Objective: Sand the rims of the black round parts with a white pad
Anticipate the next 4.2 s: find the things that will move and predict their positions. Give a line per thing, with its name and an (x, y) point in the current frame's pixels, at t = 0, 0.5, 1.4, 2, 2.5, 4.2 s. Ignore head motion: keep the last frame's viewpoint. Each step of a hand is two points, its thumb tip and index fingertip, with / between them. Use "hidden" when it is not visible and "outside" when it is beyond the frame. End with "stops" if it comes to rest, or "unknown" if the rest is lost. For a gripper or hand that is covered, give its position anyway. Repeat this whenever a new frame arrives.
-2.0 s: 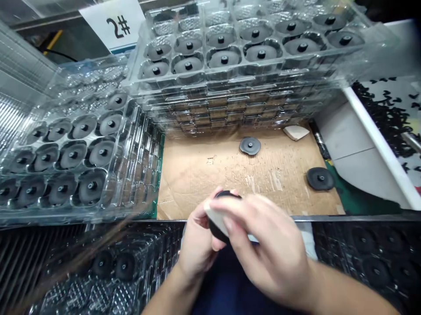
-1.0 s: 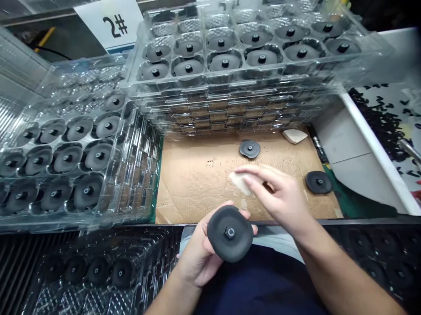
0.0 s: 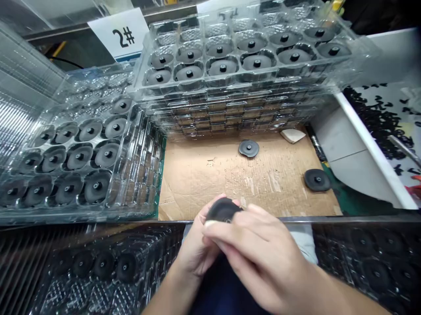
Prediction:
black round part: (223, 214) (233, 261) outside (244, 244) (245, 236) (229, 203)
white triangular sanding pad: (210, 227) (235, 197) (247, 189) (247, 189) (247, 189) hidden
left hand: (226, 225)/(229, 198) (243, 269)/(245, 237) unknown
right hand: (231, 235)/(210, 228) (240, 198)/(224, 192) (272, 229)/(260, 219) (267, 239)/(261, 233) (257, 243)/(245, 233) unknown

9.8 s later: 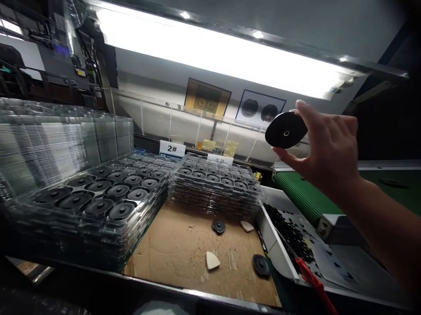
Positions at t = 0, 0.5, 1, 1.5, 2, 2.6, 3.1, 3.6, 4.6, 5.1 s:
black round part: (286, 130) (247, 178) (220, 278) (192, 249) (188, 244) (195, 240) (205, 246) (202, 247) (199, 237) (197, 245)
white triangular sanding pad: (212, 260) (212, 260) (212, 260) (212, 260) (206, 244) (196, 244) (200, 233) (203, 224) (217, 232) (193, 241)
right hand: (276, 143)/(294, 104) (246, 192)/(241, 157) (220, 301)/(226, 249) (212, 254)/(214, 243) (203, 245)/(200, 240) (199, 242)/(192, 234) (213, 235)/(204, 234) (209, 227)/(201, 226) (215, 234)/(210, 227) (205, 243)/(195, 239)

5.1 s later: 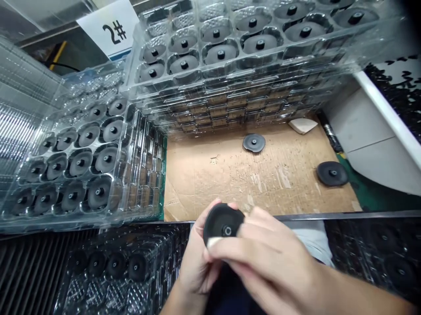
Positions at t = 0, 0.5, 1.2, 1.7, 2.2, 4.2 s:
black round part: (224, 227) (241, 258) (243, 248) (228, 219) (229, 199) (236, 214)
white triangular sanding pad: (212, 245) (231, 210) (257, 218) (274, 223) hidden (287, 207)
left hand: (229, 229)/(225, 203) (241, 257)/(254, 228) (250, 248)/(267, 231) (220, 232)/(228, 195) (235, 221)/(230, 196) (241, 237)/(226, 191)
right hand: (240, 244)/(214, 240) (246, 217)/(224, 217) (255, 233)/(238, 248) (273, 216)/(260, 210) (232, 226)/(211, 214) (284, 218)/(262, 198)

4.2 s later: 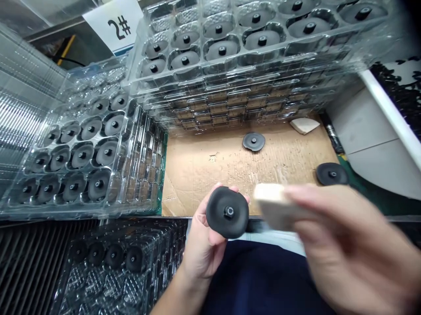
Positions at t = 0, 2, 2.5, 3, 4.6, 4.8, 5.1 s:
black round part: (228, 212) (220, 218) (220, 223) hidden hidden (221, 239) (210, 222)
white triangular sanding pad: (276, 206) (201, 241) (241, 194) (196, 225) (215, 209) (218, 208) (222, 206)
left hand: (231, 233)/(221, 189) (216, 229)/(228, 204) (205, 239)/(223, 199) (212, 229)/(227, 211) unknown
right hand: (273, 217)/(252, 196) (221, 230)/(195, 234) (247, 196)/(236, 192) (219, 213)/(201, 220) (219, 219)/(199, 227) (225, 215)/(203, 220) (244, 201)/(235, 201)

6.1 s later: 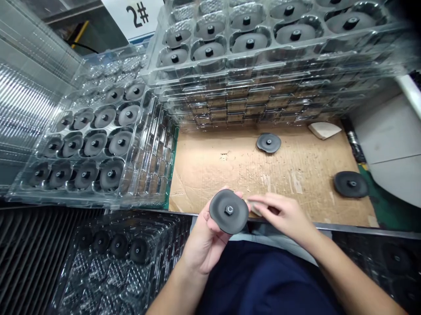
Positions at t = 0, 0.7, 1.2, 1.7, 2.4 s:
black round part: (229, 211) (231, 222) (228, 223) (240, 233) (231, 211)
white triangular sanding pad: (254, 208) (249, 241) (251, 192) (244, 201) (225, 224)
left hand: (217, 221)/(227, 192) (230, 235)/(234, 197) (215, 236)/(232, 199) (232, 236)/(241, 203) (236, 225)/(230, 192)
right hand: (258, 203)/(249, 200) (253, 232)/(234, 231) (254, 191)/(242, 188) (251, 207)/(227, 211) (243, 235)/(220, 230)

